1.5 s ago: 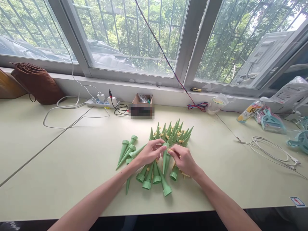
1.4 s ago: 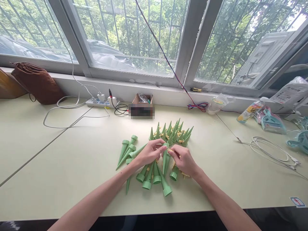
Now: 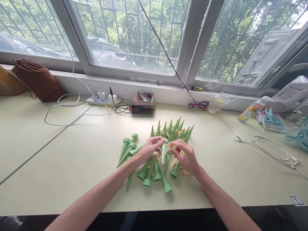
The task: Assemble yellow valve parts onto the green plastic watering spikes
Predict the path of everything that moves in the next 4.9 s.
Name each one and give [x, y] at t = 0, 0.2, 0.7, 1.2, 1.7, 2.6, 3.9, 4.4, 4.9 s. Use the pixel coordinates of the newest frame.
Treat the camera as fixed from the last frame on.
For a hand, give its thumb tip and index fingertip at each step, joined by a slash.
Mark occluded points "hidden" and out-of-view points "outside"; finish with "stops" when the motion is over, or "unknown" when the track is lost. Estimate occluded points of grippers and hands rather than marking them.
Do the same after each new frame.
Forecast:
left hand: [166, 139]/[165, 146] [166, 139]/[164, 147] [167, 141]/[164, 148] [168, 143]/[165, 148] [169, 147]/[168, 148] [167, 140]/[165, 148] [169, 146]/[167, 147] stops
right hand: [171, 150]/[168, 146] [170, 150]/[169, 147] [170, 151]/[169, 149] [169, 151]/[170, 150] [171, 149]/[172, 154] [171, 148]/[168, 144] [172, 149]/[168, 151] [171, 147]/[168, 149] [174, 145]/[171, 144]

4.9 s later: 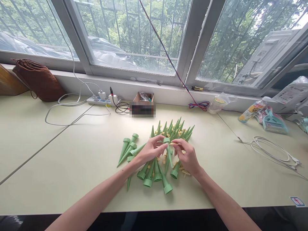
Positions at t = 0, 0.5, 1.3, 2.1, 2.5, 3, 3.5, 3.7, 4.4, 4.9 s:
left hand: [169, 144]/[167, 143] [170, 150]/[169, 143] [169, 150]/[170, 141] [169, 145]/[167, 142] [171, 152]/[172, 144] [170, 146]/[168, 142] stops
right hand: [174, 145]/[171, 144] [175, 145]/[174, 146] [175, 144]/[174, 145] [173, 147]/[171, 147] [175, 145]/[177, 153] [172, 147]/[173, 143] [172, 148]/[172, 145] [171, 149]/[171, 149] [170, 151]/[170, 153] [170, 150]/[170, 155]

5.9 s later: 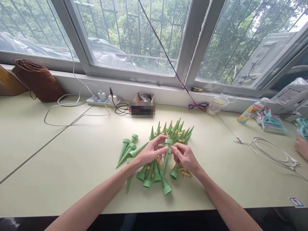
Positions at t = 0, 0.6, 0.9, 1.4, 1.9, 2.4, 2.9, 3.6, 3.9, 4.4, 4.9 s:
left hand: [170, 147]/[170, 141] [169, 147]/[168, 142] [170, 148]/[169, 143] [169, 145]/[166, 141] [168, 145]/[165, 141] [169, 145]/[167, 142] [170, 148]/[168, 145] [170, 150]/[168, 146] [170, 149]/[168, 144] [171, 152]/[170, 147] [169, 147]/[167, 143]
right hand: [172, 147]/[175, 155] [172, 146]/[174, 154] [171, 147]/[174, 154] [170, 149]/[171, 144] [170, 149]/[170, 146] [170, 149]/[170, 148] [172, 148]/[171, 151] [173, 144]/[174, 153] [173, 144]/[174, 152] [174, 143]/[177, 155] [170, 150]/[170, 145]

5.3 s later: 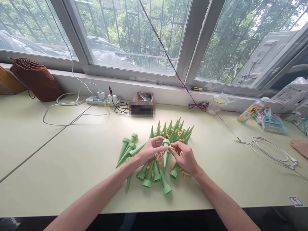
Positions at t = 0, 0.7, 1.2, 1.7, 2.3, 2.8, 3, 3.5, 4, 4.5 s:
right hand: [170, 149]/[170, 149] [170, 148]/[172, 155] [170, 150]/[169, 145] [169, 151]/[169, 148] [168, 153]/[168, 151] [172, 147]/[173, 156] [172, 147]/[174, 156] [171, 149]/[171, 144] [172, 149]/[170, 148] [171, 150]/[170, 150]

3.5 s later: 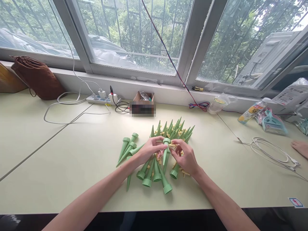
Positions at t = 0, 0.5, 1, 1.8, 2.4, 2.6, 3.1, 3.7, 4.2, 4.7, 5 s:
left hand: [169, 146]/[167, 142] [169, 146]/[168, 144] [169, 147]/[167, 143] [170, 150]/[170, 142] [169, 146]/[166, 141] [168, 146]/[166, 141] [169, 146]/[167, 143] [172, 152]/[171, 144] [171, 149]/[168, 142] stops
right hand: [172, 149]/[171, 144] [173, 149]/[171, 148] [172, 149]/[170, 150] [172, 147]/[175, 155] [174, 144]/[172, 147] [172, 148]/[171, 145] [173, 147]/[172, 147] [176, 144]/[177, 153] [173, 145]/[173, 148] [173, 147]/[170, 145] [173, 148]/[170, 149]

